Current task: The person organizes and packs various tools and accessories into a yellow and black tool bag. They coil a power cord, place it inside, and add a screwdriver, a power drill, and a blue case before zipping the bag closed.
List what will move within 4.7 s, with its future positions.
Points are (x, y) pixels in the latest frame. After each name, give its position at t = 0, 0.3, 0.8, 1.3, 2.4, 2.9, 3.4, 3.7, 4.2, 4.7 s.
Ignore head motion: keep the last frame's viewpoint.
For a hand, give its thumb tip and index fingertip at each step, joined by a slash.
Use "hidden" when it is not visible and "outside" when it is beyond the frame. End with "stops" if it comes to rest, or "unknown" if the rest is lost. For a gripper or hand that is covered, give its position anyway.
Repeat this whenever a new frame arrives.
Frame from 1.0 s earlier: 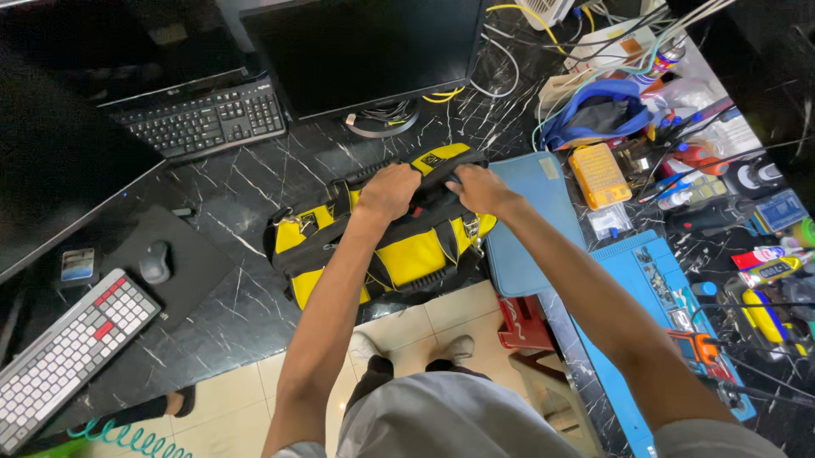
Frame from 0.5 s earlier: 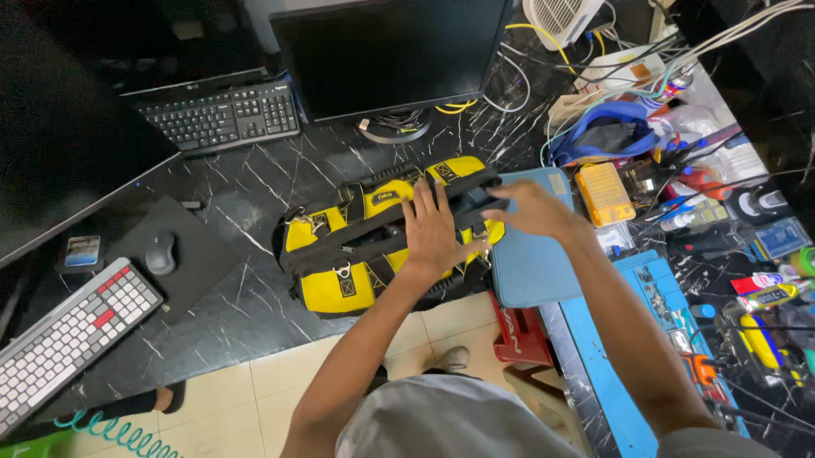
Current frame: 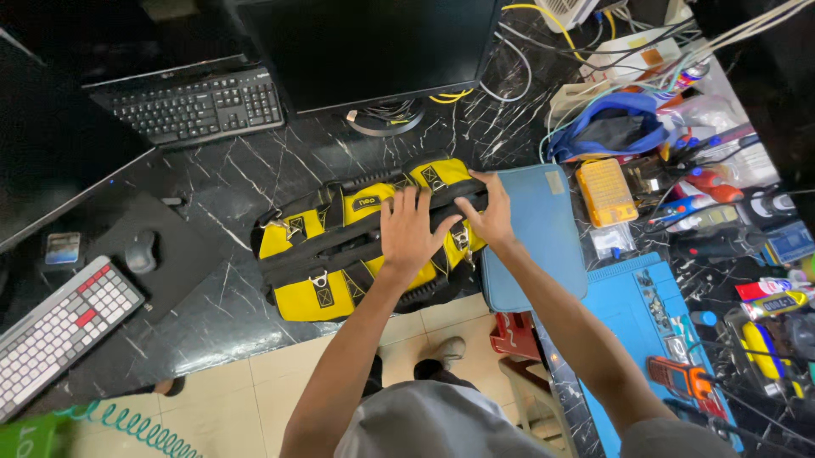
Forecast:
left hand: (464, 224)/(431, 195) (463, 215)/(435, 199) (332, 264)/(319, 239) (313, 278)/(300, 259) (310, 275)/(303, 275) (306, 276)/(298, 279) (302, 277)/(293, 281) (327, 248)/(333, 247) (382, 235)/(374, 203) (344, 225)/(361, 195)
right hand: (452, 199)/(465, 167) (474, 179)/(466, 178) (364, 246)/(369, 242) (316, 265)/(331, 264) (367, 247)/(380, 248) (396, 237)/(408, 237) (403, 239)/(413, 236) (396, 237)/(405, 240) (273, 277)/(281, 283) (355, 307)/(383, 276)

